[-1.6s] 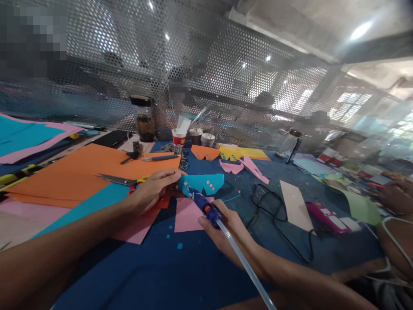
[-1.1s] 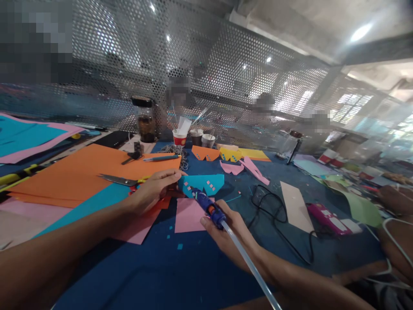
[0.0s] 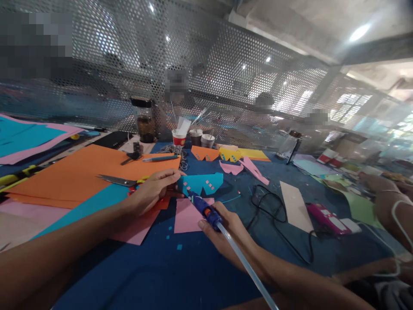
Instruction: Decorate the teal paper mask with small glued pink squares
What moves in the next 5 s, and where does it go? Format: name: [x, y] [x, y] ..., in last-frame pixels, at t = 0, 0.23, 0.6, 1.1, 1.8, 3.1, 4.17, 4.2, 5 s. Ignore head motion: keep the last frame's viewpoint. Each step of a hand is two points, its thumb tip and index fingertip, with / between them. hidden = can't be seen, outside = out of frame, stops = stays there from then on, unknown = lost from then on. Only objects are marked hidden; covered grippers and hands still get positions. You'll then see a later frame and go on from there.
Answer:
right hand: [202, 224]/[212, 223] [202, 222]/[211, 222] [202, 222]/[212, 222] [206, 223]/[215, 222] [210, 229]/[211, 218] [207, 222]/[213, 218] stops

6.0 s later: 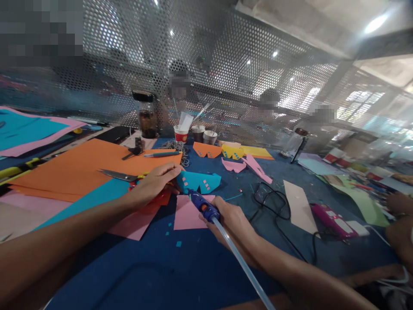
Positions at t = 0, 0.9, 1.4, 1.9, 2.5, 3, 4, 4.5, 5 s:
blue hot glue gun: [205, 208] [205, 208] [204, 208] [205, 208] [205, 208] [212, 207] [224, 213] [221, 219] [224, 213]
right hand: [206, 216]/[213, 215] [208, 219]/[214, 215] [205, 217]/[213, 215] [208, 218]/[213, 215] [207, 216]/[215, 215] [206, 215]/[214, 214] [226, 228]/[229, 225] [226, 235]/[232, 230] [225, 229]/[229, 224]

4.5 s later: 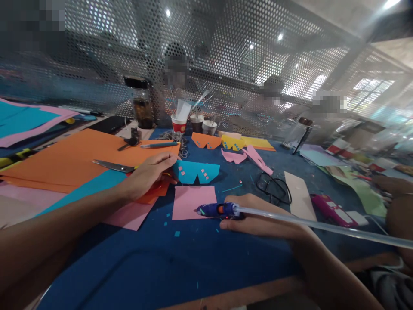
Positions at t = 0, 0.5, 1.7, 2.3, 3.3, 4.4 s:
blue hot glue gun: [219, 210] [222, 204] [207, 205] stops
right hand: [224, 226]/[230, 220] [223, 220]/[227, 214] [224, 213]/[214, 203] [218, 211]/[211, 202] [214, 209]/[211, 202] [216, 208]/[210, 199]

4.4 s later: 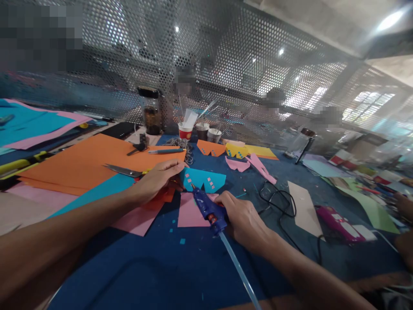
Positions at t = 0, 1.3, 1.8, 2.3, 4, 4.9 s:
blue hot glue gun: [210, 211] [211, 210] [211, 210] [214, 207] hidden [219, 207]

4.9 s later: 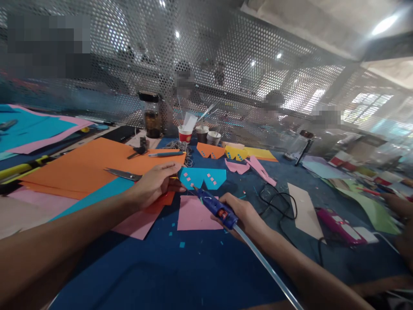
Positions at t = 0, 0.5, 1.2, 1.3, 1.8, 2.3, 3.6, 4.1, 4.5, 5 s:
teal paper mask with pink squares: [203, 177] [204, 177] [204, 177] [204, 177] [203, 178] [204, 178] [203, 172] [209, 180] [211, 183] [212, 183]
blue hot glue gun: [219, 209] [217, 209] [218, 209] [220, 209] [217, 209] [221, 209] [238, 211] [262, 217] stops
left hand: [184, 166]/[183, 171] [186, 166]/[187, 171] [186, 166]/[186, 171] [186, 166]/[185, 171] [186, 167]/[187, 171] [185, 166]/[186, 173] [182, 162]/[183, 168] [189, 167]/[189, 174] [192, 171]/[194, 178] [194, 174]/[194, 181]
right hand: [225, 219]/[219, 210] [223, 220]/[218, 210] [223, 220]/[219, 210] [225, 220]/[220, 210] [223, 220]/[219, 212] [223, 220]/[219, 210] [253, 220]/[242, 206] [224, 199]/[222, 199] [206, 196]/[206, 194] [206, 197]/[206, 197]

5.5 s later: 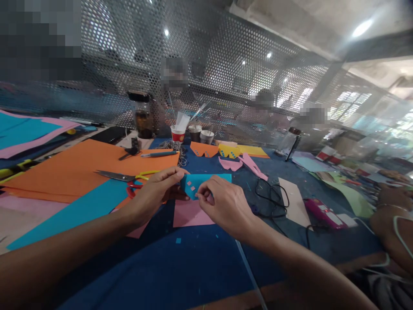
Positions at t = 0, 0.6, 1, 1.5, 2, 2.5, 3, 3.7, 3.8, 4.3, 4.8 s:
left hand: [188, 172]/[189, 179] [188, 173]/[188, 178] [188, 174]/[188, 174] [194, 191]/[190, 171] [198, 191]/[191, 168] [198, 193]/[193, 170] [194, 191]/[190, 170] [196, 192]/[191, 170] stops
right hand: [204, 195]/[202, 196] [205, 196]/[202, 198] [210, 185]/[208, 185] [203, 190]/[203, 191] [204, 192]/[203, 193] [209, 195]/[206, 196] stops

